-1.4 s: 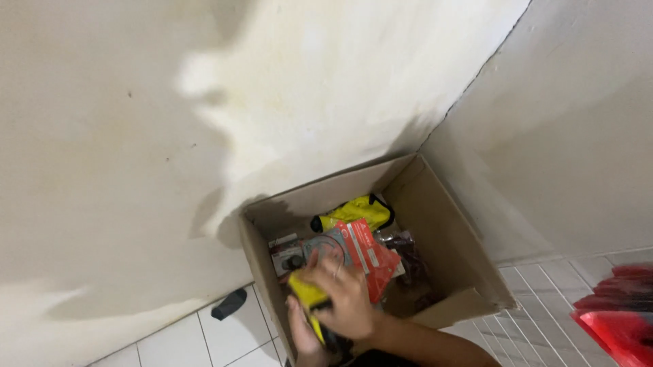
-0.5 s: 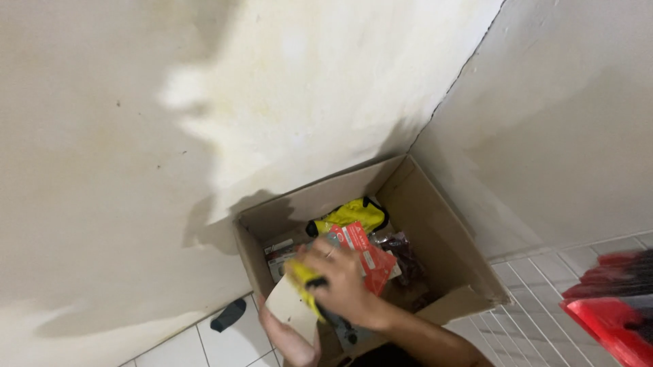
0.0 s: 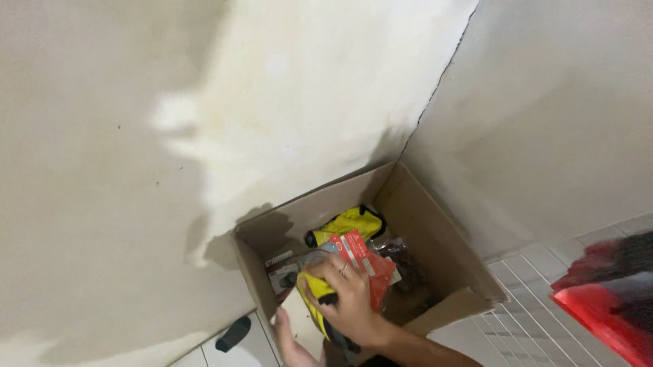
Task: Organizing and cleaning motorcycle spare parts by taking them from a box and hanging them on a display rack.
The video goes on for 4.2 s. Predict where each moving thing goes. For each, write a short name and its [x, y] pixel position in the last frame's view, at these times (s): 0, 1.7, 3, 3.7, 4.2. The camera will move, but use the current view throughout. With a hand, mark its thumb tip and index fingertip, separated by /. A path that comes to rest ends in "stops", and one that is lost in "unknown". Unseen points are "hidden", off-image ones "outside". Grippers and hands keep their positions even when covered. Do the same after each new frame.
yellow cloth with black trim: [318, 296] [387, 309] stops
small carded spare part with black header: [300, 321] outside outside outside outside
left hand: [282, 308]/[304, 281] outside outside outside outside
right hand: [304, 283]/[314, 276] outside outside outside outside

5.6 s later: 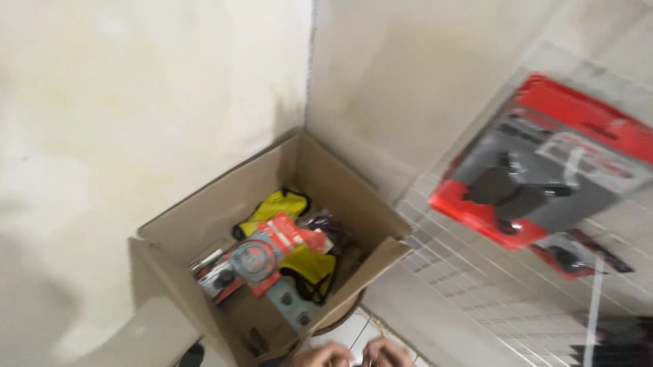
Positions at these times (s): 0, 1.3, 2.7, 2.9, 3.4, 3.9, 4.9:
yellow cloth with black trim: [310, 271] [310, 271] [250, 259] [259, 264] [255, 256] [239, 265] [280, 262]
small carded spare part, red, white and black: [217, 278] [213, 265] [248, 297] [238, 288] [258, 291] [256, 298] [255, 271]

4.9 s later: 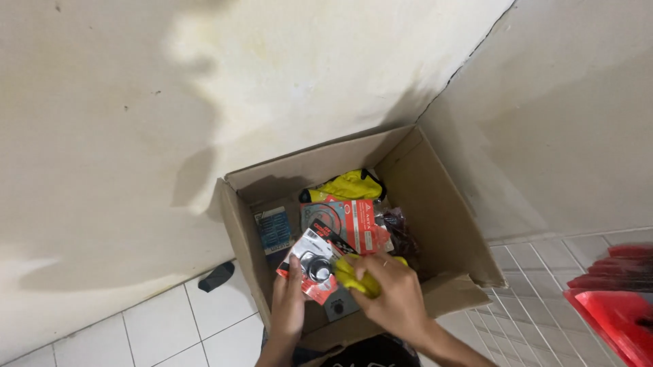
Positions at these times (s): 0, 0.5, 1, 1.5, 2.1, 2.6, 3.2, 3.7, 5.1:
yellow cloth with black trim: [354, 276] [346, 269] [358, 267] [371, 269] [351, 269] [348, 251] [339, 250] [344, 251] [348, 262]
small carded spare part, red, white and black: [314, 266] [324, 283] [328, 290] [342, 309] [318, 285] [324, 284] [324, 283] [320, 278] [325, 281]
left hand: [292, 260]/[313, 261] [313, 267]/[320, 274] [314, 271]/[323, 279] [330, 286]/[342, 279] [321, 277]/[317, 250] [325, 276]/[322, 248] [325, 276]/[319, 251] [316, 271]/[313, 246] [316, 300]/[319, 255]
right hand: [351, 291]/[359, 278] [346, 282]/[367, 278] [353, 270]/[381, 269] [365, 268]/[396, 274] [343, 282]/[339, 261] [334, 258]/[345, 241] [325, 263]/[346, 256] [334, 263]/[353, 261] [341, 271]/[368, 279]

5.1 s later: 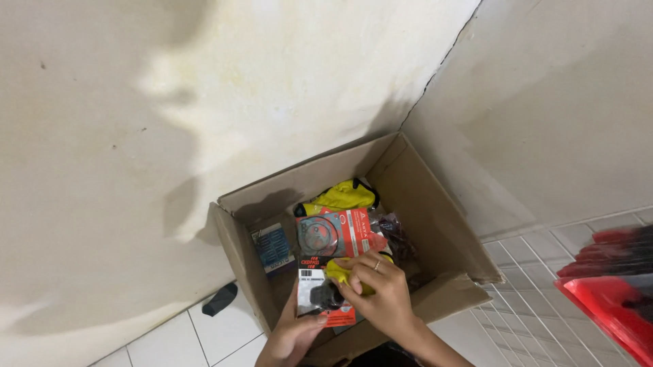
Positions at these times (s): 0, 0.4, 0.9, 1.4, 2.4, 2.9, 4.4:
yellow cloth with black trim: [345, 272] [343, 271] [330, 289] [289, 315] [308, 275] [269, 313] [311, 334]
small carded spare part, red, white and black: [323, 293] [316, 302] [285, 292] [300, 281] [294, 300] [296, 276] [277, 305]
left hand: [315, 312]/[317, 267] [287, 293]/[306, 269] [239, 286]/[276, 248] [253, 285]/[298, 244] [244, 286]/[285, 251] [260, 284]/[294, 251] [231, 284]/[273, 241]
right hand: [337, 282]/[363, 289] [340, 287]/[370, 290] [327, 304]/[350, 307] [291, 330]/[307, 331] [302, 279]/[317, 284] [264, 324]/[276, 319] [294, 341]/[295, 321]

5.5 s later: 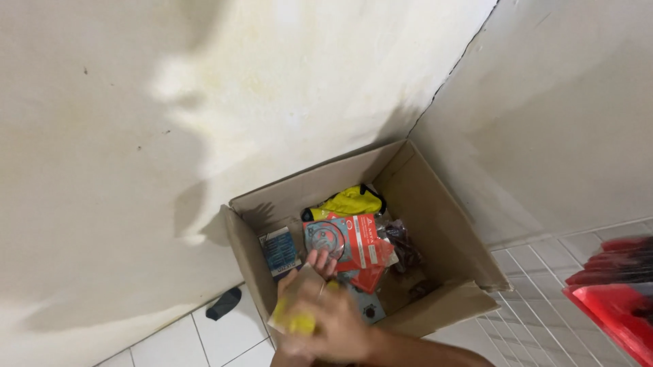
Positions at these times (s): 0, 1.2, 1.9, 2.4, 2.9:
yellow cloth with black trim: [296, 317] [306, 320] [292, 279] [276, 298] [272, 317]
small carded spare part, red, white and black: [298, 291] [279, 318] [297, 320] [263, 315] [282, 282]
left hand: [287, 273]/[310, 254] [273, 282]/[300, 261] [288, 287]/[304, 274] [260, 272]/[282, 251] [261, 280]/[287, 257]
right hand: [287, 326]/[293, 312] [298, 335]/[304, 319] [278, 306]/[287, 296] [259, 318]/[266, 304] [255, 306]/[263, 299]

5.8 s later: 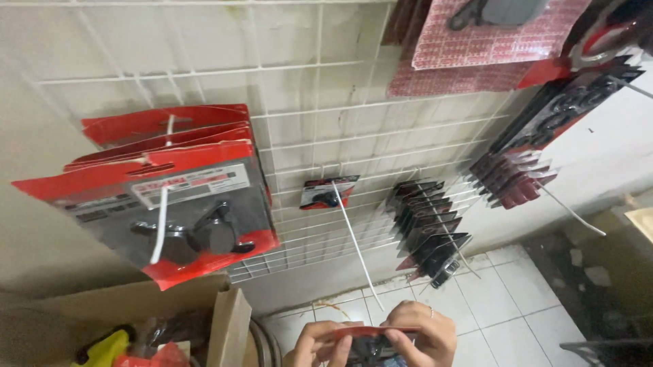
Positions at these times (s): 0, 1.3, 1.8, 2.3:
small carded spare part, red, white and black: [372, 347] [329, 215] hidden hidden
left hand: [344, 363]/[333, 347] [321, 279]/[305, 272] unknown
right hand: [387, 331]/[392, 325] [348, 213]/[359, 197] [285, 280]/[294, 262] outside

